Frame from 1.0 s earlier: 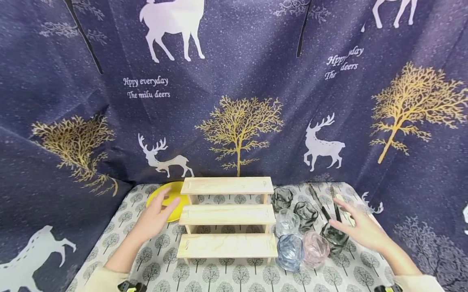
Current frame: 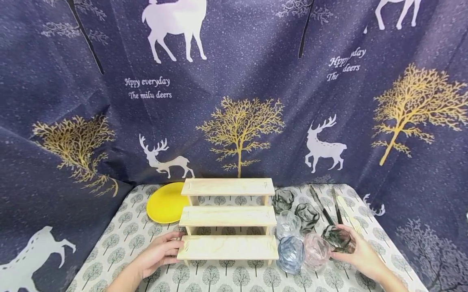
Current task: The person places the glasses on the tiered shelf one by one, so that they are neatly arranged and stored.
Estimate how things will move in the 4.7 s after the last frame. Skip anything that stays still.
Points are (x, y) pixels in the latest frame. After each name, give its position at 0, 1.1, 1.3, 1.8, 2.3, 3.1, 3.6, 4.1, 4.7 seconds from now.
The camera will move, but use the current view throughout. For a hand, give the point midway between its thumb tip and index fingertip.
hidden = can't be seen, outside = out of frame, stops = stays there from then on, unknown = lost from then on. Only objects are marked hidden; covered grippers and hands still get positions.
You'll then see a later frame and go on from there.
dark gray glass: (337, 239) (341, 234) (341, 226) (333, 206) (309, 189) (255, 176) (223, 175) (208, 177) (209, 176)
right hand: (333, 239) (341, 230) (342, 223) (336, 202) (310, 184) (253, 172) (222, 168) (208, 171) (208, 170)

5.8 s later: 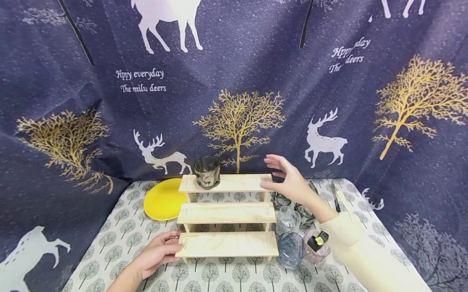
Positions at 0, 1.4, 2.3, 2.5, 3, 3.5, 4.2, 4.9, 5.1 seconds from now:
dark gray glass: (304, 217) (308, 212) (310, 212) (313, 210) (313, 198) (300, 182) (269, 172) (252, 172) (252, 173)
right hand: (263, 169) (305, 210) (308, 209) (311, 206) (313, 193) (298, 175) (268, 165) (248, 168) (248, 168)

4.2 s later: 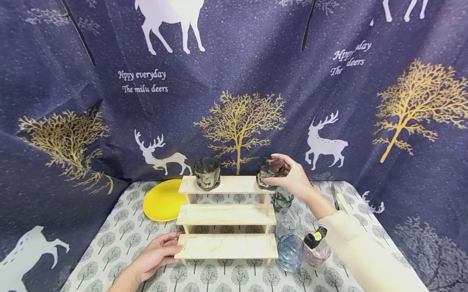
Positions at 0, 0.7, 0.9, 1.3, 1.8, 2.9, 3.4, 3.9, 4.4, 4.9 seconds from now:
dark gray glass: (270, 174) (253, 174) stops
pink glass: (317, 252) (317, 252) (317, 252) (317, 252) (317, 252) (319, 249) (320, 250) (321, 250) (324, 237) (308, 220)
right hand: (268, 167) (249, 170) (248, 169) (249, 169) (265, 172) (314, 247) (315, 251) (317, 251) (322, 235) (306, 219)

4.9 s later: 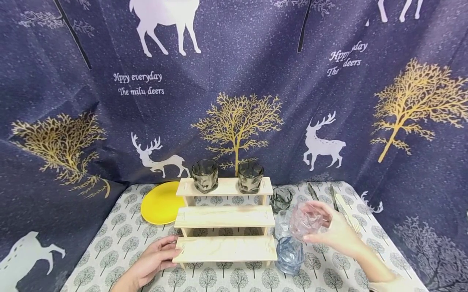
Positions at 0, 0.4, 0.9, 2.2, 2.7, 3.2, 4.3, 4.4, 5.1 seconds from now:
pink glass: (306, 221) (280, 218) (245, 215) (205, 211) stops
right hand: (304, 220) (277, 216) (240, 214) (202, 211) (205, 211) (229, 221) (286, 249) (287, 249) (288, 253)

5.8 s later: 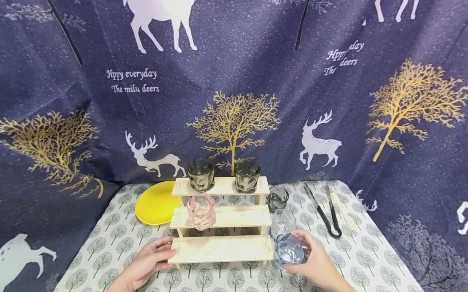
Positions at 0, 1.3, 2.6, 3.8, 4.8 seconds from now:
blue glass: (290, 251) (259, 218) (248, 209) stops
right hand: (286, 251) (257, 215) (246, 205) (283, 221) (284, 225)

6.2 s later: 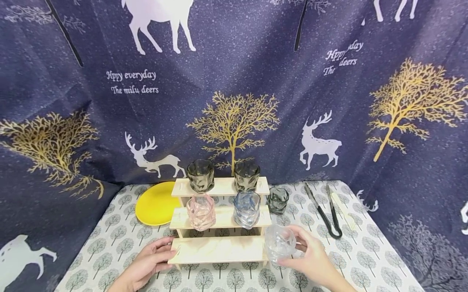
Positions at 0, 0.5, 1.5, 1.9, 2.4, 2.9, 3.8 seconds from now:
clear glass: (280, 245) (253, 252) (205, 251) (200, 248) stops
right hand: (280, 246) (253, 254) (205, 253) (200, 249) (204, 249) (233, 252) (284, 204)

